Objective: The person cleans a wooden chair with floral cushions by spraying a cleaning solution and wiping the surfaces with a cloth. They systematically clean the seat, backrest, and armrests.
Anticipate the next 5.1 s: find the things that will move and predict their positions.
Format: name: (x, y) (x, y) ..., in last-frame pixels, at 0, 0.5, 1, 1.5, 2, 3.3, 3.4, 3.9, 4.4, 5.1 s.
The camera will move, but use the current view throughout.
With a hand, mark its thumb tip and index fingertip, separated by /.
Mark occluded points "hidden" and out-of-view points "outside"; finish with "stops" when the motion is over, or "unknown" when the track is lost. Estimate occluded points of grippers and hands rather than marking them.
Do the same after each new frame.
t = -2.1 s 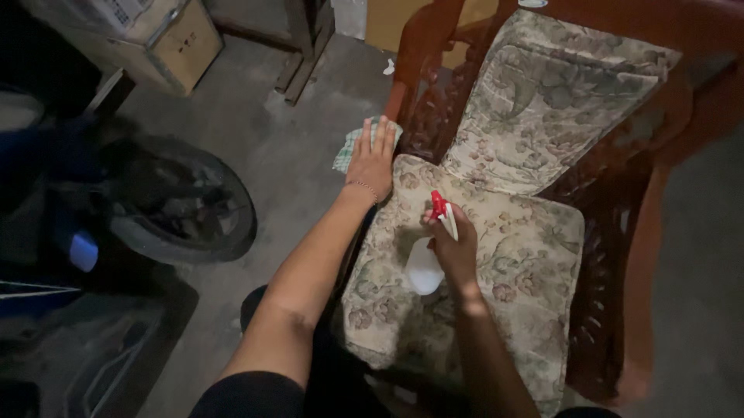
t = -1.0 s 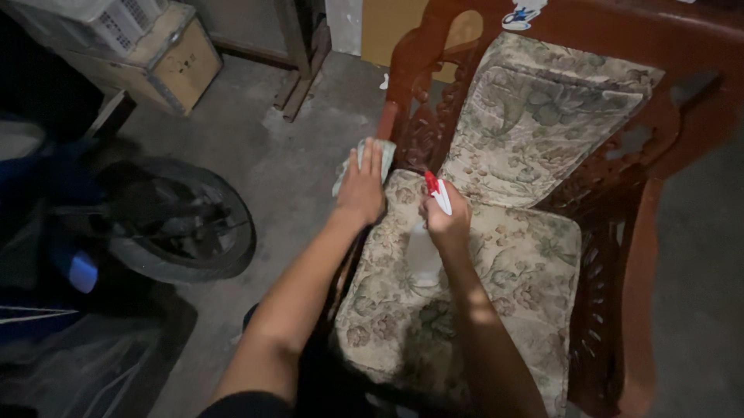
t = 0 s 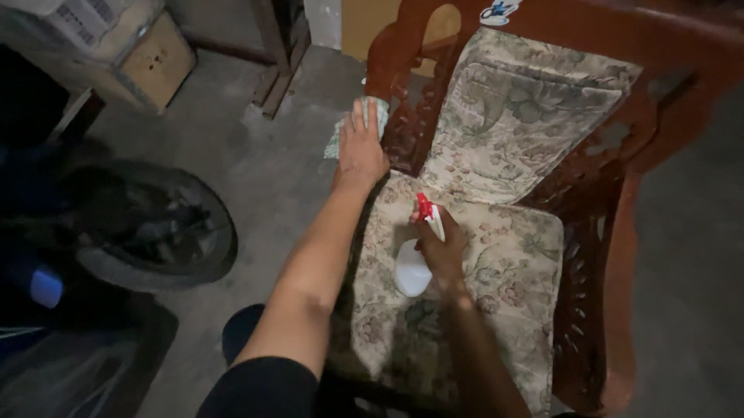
green checkered cloth: (356, 124) (360, 137) (363, 116) (371, 154) (371, 119) (353, 217) (349, 226) (324, 278) (321, 298) (330, 290)
white spray bottle with red nozzle: (417, 250) (418, 256) (426, 258) (434, 262) (436, 262) (421, 312) (422, 316) (421, 325) (417, 328) (406, 342)
left hand: (381, 154)/(366, 100) (371, 152)/(351, 127) (382, 137)/(380, 107) (360, 186)/(372, 162) (368, 162)/(387, 132) (367, 244)/(354, 208) (363, 252)/(349, 218) (342, 304)/(327, 271) (347, 322)/(325, 289) (355, 320)/(334, 279)
right hand: (420, 217)/(418, 209) (420, 228)/(416, 218) (430, 234)/(429, 219) (439, 238)/(438, 227) (439, 238)/(436, 228) (426, 280)/(420, 265) (429, 284)/(422, 270) (426, 290)/(422, 277) (419, 296)/(414, 279) (400, 303)/(396, 298)

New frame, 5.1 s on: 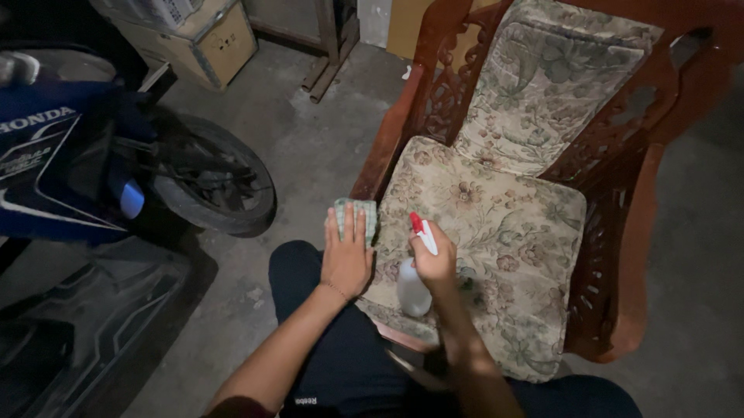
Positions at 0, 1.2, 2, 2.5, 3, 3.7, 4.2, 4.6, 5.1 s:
green checkered cloth: (355, 218) (391, 116) (377, 165) (359, 201) (351, 217) (378, 149) (399, 101) (407, 82) (401, 90)
white spray bottle with red nozzle: (416, 269) (421, 258) (423, 264) (423, 268) (422, 266) (430, 236) (431, 223) (434, 225) (440, 231)
left hand: (373, 248)/(359, 208) (400, 141)/(401, 102) (387, 191)/(381, 155) (365, 226)/(361, 197) (367, 243)/(358, 209) (396, 192)/(388, 137) (411, 135)/(408, 86) (407, 109)/(406, 64) (404, 115)/(417, 88)
right hand: (414, 235)/(412, 232) (420, 229)/(420, 221) (426, 236)/(422, 229) (427, 239)/(423, 228) (426, 237)/(422, 228) (434, 207)/(432, 198) (438, 197)/(435, 193) (440, 201)/(439, 194) (446, 209)/(447, 194)

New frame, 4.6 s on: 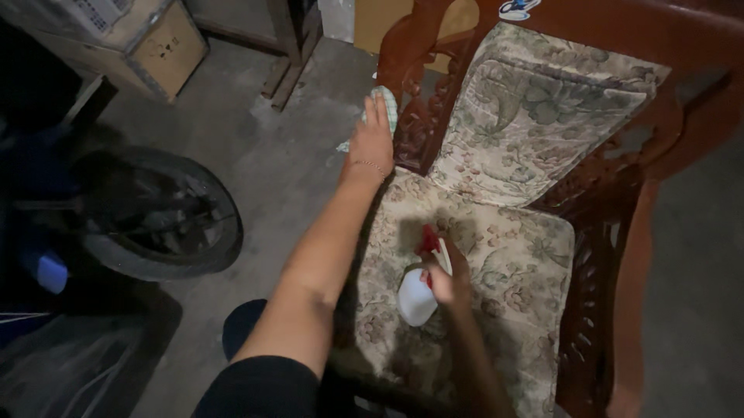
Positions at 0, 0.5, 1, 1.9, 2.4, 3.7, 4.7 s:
green checkered cloth: (377, 114) (371, 121) (371, 141) (385, 119) (355, 200) (331, 258) (344, 232)
white spray bottle with red nozzle: (421, 282) (429, 287) (440, 296) (431, 294) (419, 322) (416, 349) (415, 351)
left hand: (380, 144)/(374, 94) (378, 149)/(390, 117) (361, 175)/(386, 146) (402, 156)/(382, 103) (383, 235)/(354, 185) (348, 279)/(328, 248) (368, 252)/(357, 214)
right hand: (426, 254)/(424, 243) (433, 261)/(433, 242) (442, 270)/(440, 256) (434, 267)/(432, 259) (421, 289)/(417, 279) (421, 315)/(415, 304) (420, 319)/(415, 304)

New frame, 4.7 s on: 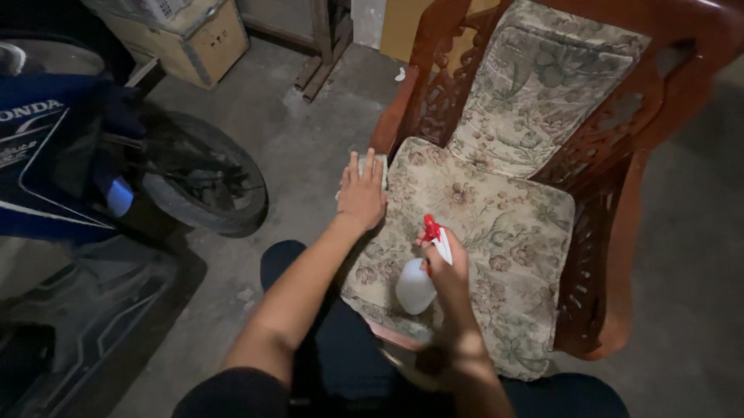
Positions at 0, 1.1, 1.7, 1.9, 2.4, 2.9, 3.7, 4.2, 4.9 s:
green checkered cloth: (366, 174) (363, 192) (371, 177) (364, 187) (350, 216) (361, 188) (382, 128) (376, 149) (348, 219)
white spray bottle with red nozzle: (420, 271) (421, 275) (415, 273) (415, 273) (415, 274) (414, 270) (417, 269) (420, 267) (406, 264)
left hand: (385, 194)/(378, 160) (371, 217)/(371, 184) (377, 199)/(375, 168) (372, 211)/(371, 179) (356, 243)/(359, 213) (365, 210)/(369, 180) (394, 154)/(394, 113) (398, 175)/(387, 135) (366, 250)/(356, 207)
right hand: (427, 243)/(423, 232) (427, 245)/(423, 237) (418, 244)/(415, 235) (418, 244)/(416, 237) (420, 245)/(415, 240) (421, 244)/(419, 234) (421, 240)/(419, 231) (425, 237)/(423, 229) (408, 231)/(405, 226)

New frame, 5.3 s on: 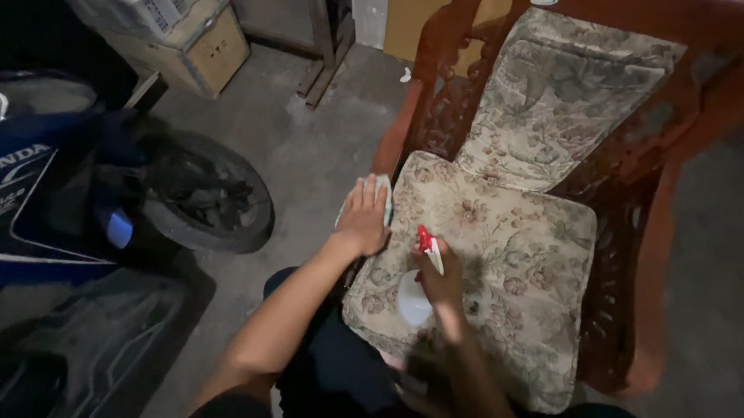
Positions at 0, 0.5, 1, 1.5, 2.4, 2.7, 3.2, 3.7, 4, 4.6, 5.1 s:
green checkered cloth: (369, 199) (384, 126) (398, 99) (395, 98) (421, 79) (419, 42) (430, 52) (421, 56) (433, 15) outside outside
white spray bottle with red nozzle: (418, 282) (419, 272) (423, 262) (430, 261) (469, 213) (473, 209) (472, 203) (486, 164) (492, 158) (514, 153) (520, 162)
left hand: (388, 228)/(379, 183) (399, 148)/(397, 110) (407, 118)/(405, 82) (403, 113)/(394, 80) (441, 96)/(422, 56) (449, 57)/(418, 14) (444, 86)/(446, 33) (432, 87)/(439, 34) (446, 44)/outside (475, 15)/outside (467, 17)/outside
right hand: (416, 249)/(417, 247) (422, 245)/(423, 235) (428, 239)/(425, 234) (438, 238)/(439, 224) (478, 190)/(477, 180) (486, 185)/(483, 173) (483, 174)/(483, 165) (504, 128)/(502, 123) (507, 117)/(505, 115) (534, 110)/(532, 106) (538, 126)/(539, 108)

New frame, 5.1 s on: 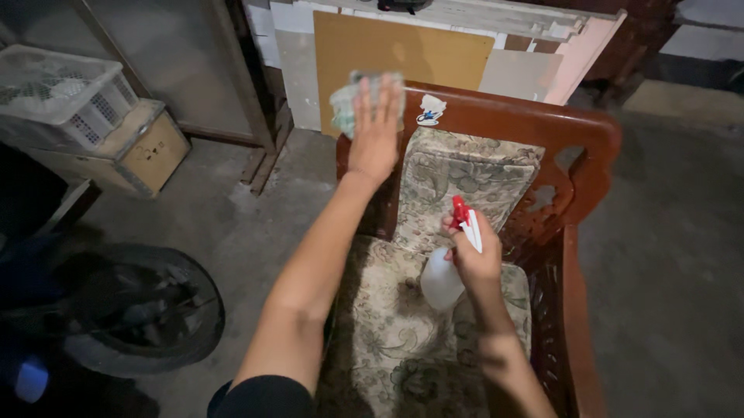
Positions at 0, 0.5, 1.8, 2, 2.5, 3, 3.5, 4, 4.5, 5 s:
green checkered cloth: (366, 104) (392, 139) (414, 117) (412, 114) (414, 119) (492, 130) (478, 114) (460, 123) (535, 141) (552, 120)
white spray bottle with red nozzle: (448, 261) (444, 272) (482, 282) (496, 269) (507, 263) (520, 270) (535, 276) (551, 286) (573, 293) (591, 297)
left hand: (379, 135)/(396, 85) (395, 170)/(418, 125) (455, 153)/(435, 107) (467, 150)/(435, 100) (469, 154)/(427, 104) (519, 191)/(514, 129) (525, 167)/(503, 105) (513, 161)/(481, 109) (551, 201)/(563, 139) (577, 189)/(582, 114)
right hand: (455, 228)/(453, 210) (454, 247)/(449, 227) (493, 248)/(488, 242) (512, 231)/(510, 224) (521, 225)/(516, 218) (537, 236)/(530, 229) (551, 243)/(550, 227) (569, 251)/(567, 237) (595, 258)/(590, 246) (616, 264)/(609, 250)

